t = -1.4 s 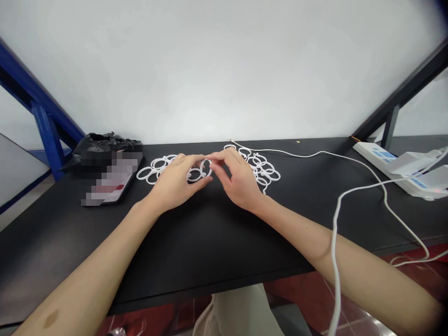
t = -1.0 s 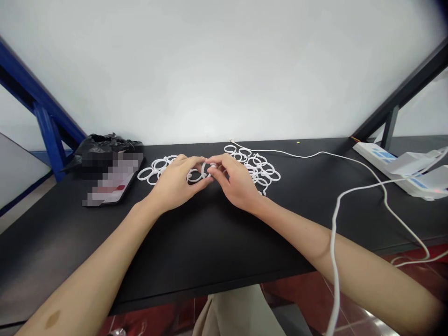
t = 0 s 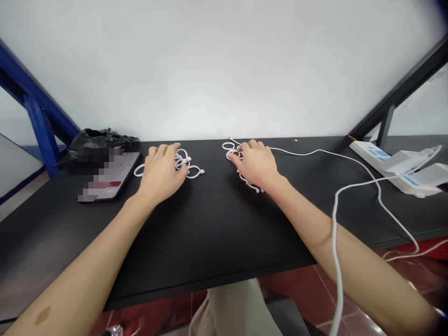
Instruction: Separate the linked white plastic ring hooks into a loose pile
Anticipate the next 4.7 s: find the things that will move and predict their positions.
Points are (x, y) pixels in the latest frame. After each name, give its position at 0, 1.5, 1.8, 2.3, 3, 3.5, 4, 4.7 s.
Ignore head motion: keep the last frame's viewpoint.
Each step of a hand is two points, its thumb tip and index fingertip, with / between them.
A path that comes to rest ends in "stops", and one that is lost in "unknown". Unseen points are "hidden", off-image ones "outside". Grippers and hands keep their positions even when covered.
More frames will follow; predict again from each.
white plastic ring hook: (232, 156) (203, 171) (205, 173) hidden hidden hidden hidden hidden
white plastic ring hook: hidden hidden hidden hidden (227, 158) (202, 171) stops
left hand: (185, 163)/(181, 147) (208, 179)/(209, 165) (209, 179)/(211, 169) (179, 159)/(177, 142) (190, 163)/(190, 150) (207, 177)/(208, 160) stops
right hand: (229, 154)/(238, 152) (205, 170)/(203, 174) (208, 168)/(206, 174) (228, 157)/(235, 148) (229, 163)/(231, 160) (212, 173)/(205, 174) (208, 170)/(200, 165) (208, 164)/(206, 165)

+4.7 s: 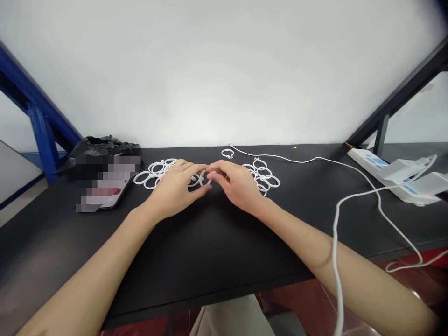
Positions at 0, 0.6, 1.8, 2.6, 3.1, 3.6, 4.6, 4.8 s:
white plastic ring hook: (227, 153) (226, 151) (207, 184) (208, 184) (209, 183) (207, 177) (209, 172) (208, 176)
left hand: (208, 183)/(210, 170) (174, 167)/(175, 153) (215, 187)/(212, 178) (215, 189)/(211, 182) (215, 189)/(210, 182) (210, 183)/(209, 171) (209, 185)/(212, 162) (207, 184)/(212, 165)
right hand: (209, 172)/(207, 173) (228, 152)/(229, 153) (211, 174)/(211, 177) (211, 175)/(212, 180) (211, 175)/(213, 182) (210, 172)/(211, 167) (208, 178)/(211, 177) (207, 181)/(209, 180)

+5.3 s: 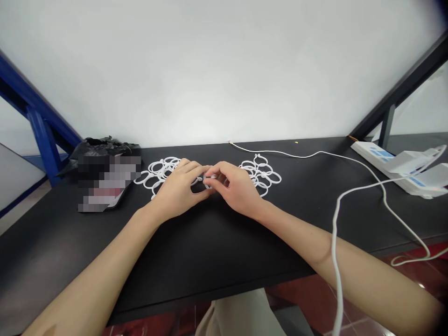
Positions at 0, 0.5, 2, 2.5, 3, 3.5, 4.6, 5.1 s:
white plastic ring hook: hidden hidden (233, 174) (216, 173) (213, 179) (211, 176) (211, 182) (211, 182)
left hand: (212, 187)/(214, 176) (213, 189)/(215, 174) (195, 174)/(193, 158) (204, 178)/(207, 165) (206, 181)/(207, 181) (207, 180)/(207, 181) (216, 189)/(213, 176) (217, 191)/(213, 178)
right hand: (205, 180)/(207, 180) (209, 178)/(210, 184) (232, 174)/(225, 171) (220, 175)/(211, 167) (222, 182)/(210, 177) (217, 183)/(212, 174) (210, 176)/(210, 181) (209, 178)/(210, 183)

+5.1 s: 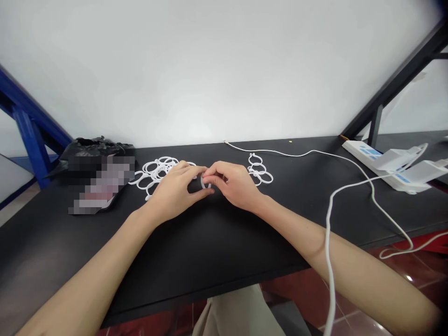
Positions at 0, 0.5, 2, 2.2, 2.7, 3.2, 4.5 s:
white plastic ring hook: hidden hidden (223, 173) (219, 172) (211, 172) (208, 171) hidden
left hand: (212, 190)/(208, 178) (211, 187)/(208, 176) (195, 172)/(193, 161) (201, 178)/(203, 173) (206, 179)/(207, 182) (208, 181)/(207, 186) (174, 172)/(164, 186)
right hand: (204, 178)/(205, 182) (203, 177)/(204, 180) (222, 178)/(225, 177) (219, 177)/(219, 176) (210, 174)/(206, 168) (209, 168)/(210, 165) (212, 175)/(219, 176)

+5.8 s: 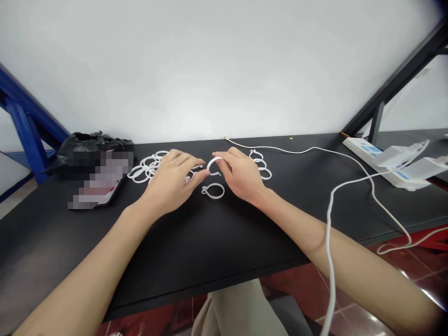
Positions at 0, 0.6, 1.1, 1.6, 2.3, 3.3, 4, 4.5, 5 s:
white plastic ring hook: (215, 165) (199, 166) (206, 165) (207, 167) (181, 156) hidden hidden hidden hidden
white plastic ring hook: (214, 191) (214, 191) (214, 191) (214, 191) (214, 191) (208, 175) (196, 165) hidden hidden
left hand: (207, 172)/(205, 167) (195, 165)/(196, 165) (204, 172)/(202, 176) (208, 174)/(207, 182) (189, 161)/(187, 166) (211, 183)/(208, 173) (203, 173)/(199, 158) (189, 168)/(184, 154) (191, 168)/(187, 160)
right hand: (219, 159)/(212, 156) (206, 171)/(204, 171) (213, 164)/(206, 160) (211, 161)/(208, 165) (199, 184)/(205, 176) (206, 167)/(208, 167) (208, 164)/(212, 161) (234, 167)/(233, 165) (231, 169)/(224, 166)

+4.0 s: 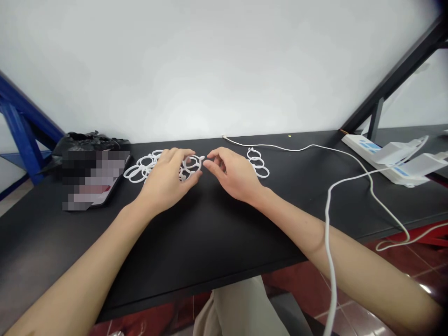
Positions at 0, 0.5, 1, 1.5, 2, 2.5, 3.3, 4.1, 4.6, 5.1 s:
white plastic ring hook: hidden hidden hidden hidden hidden (208, 162) (201, 167) (201, 164) (204, 170) (205, 173)
white plastic ring hook: hidden hidden hidden hidden (224, 174) (211, 175) (210, 184) hidden hidden hidden
left hand: (198, 171)/(195, 156) (185, 166)/(179, 152) (187, 166)/(183, 158) (195, 172)/(194, 164) (197, 174)/(196, 166) (200, 173)/(201, 165) (195, 177)/(204, 173) (203, 174)/(199, 158) (207, 178)/(205, 163) (208, 180)/(205, 166)
right hand: (204, 162)/(207, 159) (230, 165)/(230, 163) (228, 167)/(221, 164) (222, 168)/(221, 165) (224, 160)/(215, 158) (214, 160)/(205, 161) (210, 174)/(208, 178) (210, 157)/(205, 160) (203, 163)/(204, 167) (203, 161)/(205, 170)

